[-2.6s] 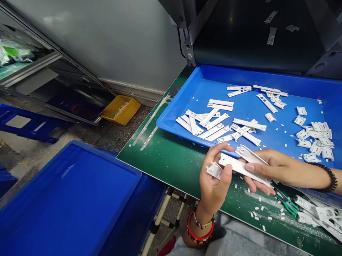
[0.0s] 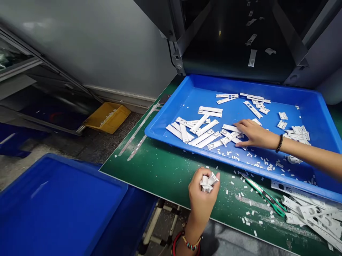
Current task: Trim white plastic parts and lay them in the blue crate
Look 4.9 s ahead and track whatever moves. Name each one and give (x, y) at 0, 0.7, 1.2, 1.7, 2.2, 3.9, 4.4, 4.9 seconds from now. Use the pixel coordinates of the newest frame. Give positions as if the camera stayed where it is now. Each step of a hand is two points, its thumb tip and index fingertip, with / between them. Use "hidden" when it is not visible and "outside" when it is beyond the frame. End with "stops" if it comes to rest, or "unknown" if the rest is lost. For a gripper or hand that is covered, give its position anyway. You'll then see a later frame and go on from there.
bundle of white plastic strips: (208, 183) (203, 175) (201, 188) (216, 200) (190, 183) (218, 192) stops
slotted white plastic strips: (233, 129) (237, 169) (234, 138) (236, 175) (234, 179) hidden hidden (323, 205)
left hand: (216, 173)/(212, 180) (221, 170)/(213, 156) (221, 180)/(217, 169) (230, 184)/(227, 173) (198, 174)/(201, 167) (212, 169)/(224, 170) (214, 171)/(224, 171) (215, 171)/(222, 172)
right hand: (235, 142)/(234, 128) (242, 178)/(235, 192) (239, 155)/(228, 155) (231, 179)/(226, 180) (235, 182)/(231, 178) unknown

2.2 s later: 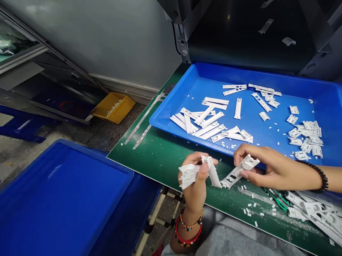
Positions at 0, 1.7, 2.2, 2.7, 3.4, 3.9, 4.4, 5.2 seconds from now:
bundle of white plastic strips: (193, 174) (221, 183) (220, 183) (221, 183) (223, 179) (209, 177) (206, 189) (198, 190)
slotted white plastic strips: (240, 171) hidden hidden (331, 203) (314, 193) (303, 198) hidden hidden
left hand: (203, 165)/(205, 159) (216, 161)/(228, 163) (218, 163)/(228, 164) (219, 163)/(225, 164) (220, 159)/(223, 161) (226, 172)/(215, 171) (219, 178)/(218, 178) (213, 175)/(211, 178)

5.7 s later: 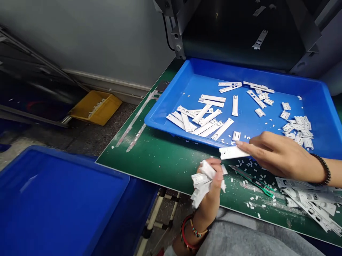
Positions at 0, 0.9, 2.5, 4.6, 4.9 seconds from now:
bundle of white plastic strips: (205, 182) (204, 182) (190, 160) (181, 178) (185, 181)
flat white plastic strip: (235, 105) (235, 105) (212, 150) hidden hidden
left hand: (218, 170)/(217, 167) (210, 167)/(212, 170) (204, 149)/(199, 149) (197, 167)/(197, 172) (198, 171)/(198, 171)
right hand: (256, 152)/(237, 145) (239, 111)/(240, 111) (235, 154)/(222, 149) (272, 120)/(275, 120) (274, 107)/(267, 107)

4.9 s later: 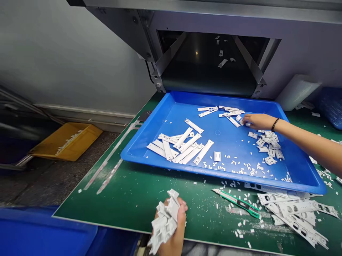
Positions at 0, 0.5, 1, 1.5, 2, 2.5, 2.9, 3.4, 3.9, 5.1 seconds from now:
bundle of white plastic strips: (166, 220) (168, 216) (172, 215) (174, 216) (176, 215) (180, 215) (176, 216) (185, 216) (190, 220) (195, 217)
slotted white plastic strip: (207, 109) (207, 109) (207, 109) (207, 109) (207, 109) (207, 109) (187, 108) (192, 114) (178, 145) hidden
left hand: (180, 204)/(182, 204) (182, 203)/(183, 202) (184, 202)/(184, 201) (184, 203)/(184, 204) (183, 202)/(186, 203) (184, 204)/(187, 204) (181, 207)/(177, 201) (187, 208)/(182, 199) (189, 210)/(188, 202) (191, 214)/(192, 202)
right hand: (248, 125)/(243, 125) (232, 120)/(231, 110) (230, 112)/(222, 108) (223, 116)/(220, 115) unknown

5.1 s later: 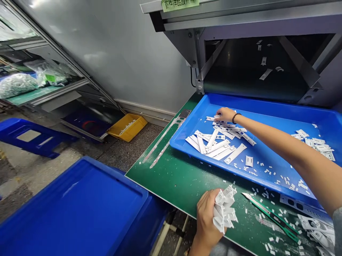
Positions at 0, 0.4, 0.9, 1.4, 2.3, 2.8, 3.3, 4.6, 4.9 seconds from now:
bundle of white plastic strips: (224, 208) (226, 207) (227, 208) (229, 209) (227, 208) hidden hidden (234, 216) (235, 216)
slotted white plastic strip: hidden hidden (244, 116) (274, 136) (320, 140) outside (339, 224) hidden hidden
slotted white plastic strip: (215, 119) (217, 117) (234, 113) (252, 134) (276, 150) (341, 143) (324, 224) hidden hidden
right hand: (215, 120)/(218, 119) (214, 119)/(218, 118) (233, 117)/(227, 117) (247, 136)/(240, 142) (269, 147)/(265, 157) (326, 142)/(323, 154) (329, 248)/(329, 231) unknown

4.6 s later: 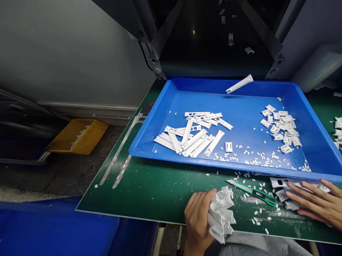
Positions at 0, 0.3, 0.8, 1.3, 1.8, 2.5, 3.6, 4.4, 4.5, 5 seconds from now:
bundle of white plastic strips: (221, 214) (222, 214) (220, 212) (223, 213) (223, 213) (223, 213) (223, 212) (219, 205) stops
slotted white plastic strips: (213, 116) (213, 116) (213, 116) (213, 116) (210, 119) (210, 127) (235, 129) (290, 190) (303, 204) (301, 213)
left hand: (216, 214)/(216, 193) (216, 214)/(216, 193) (217, 210)/(217, 190) (218, 213)/(217, 193) (218, 216)/(217, 192) (219, 217)/(217, 194) (218, 212)/(216, 192) (212, 199)/(217, 186) (213, 199)/(218, 184) (216, 198)/(218, 183)

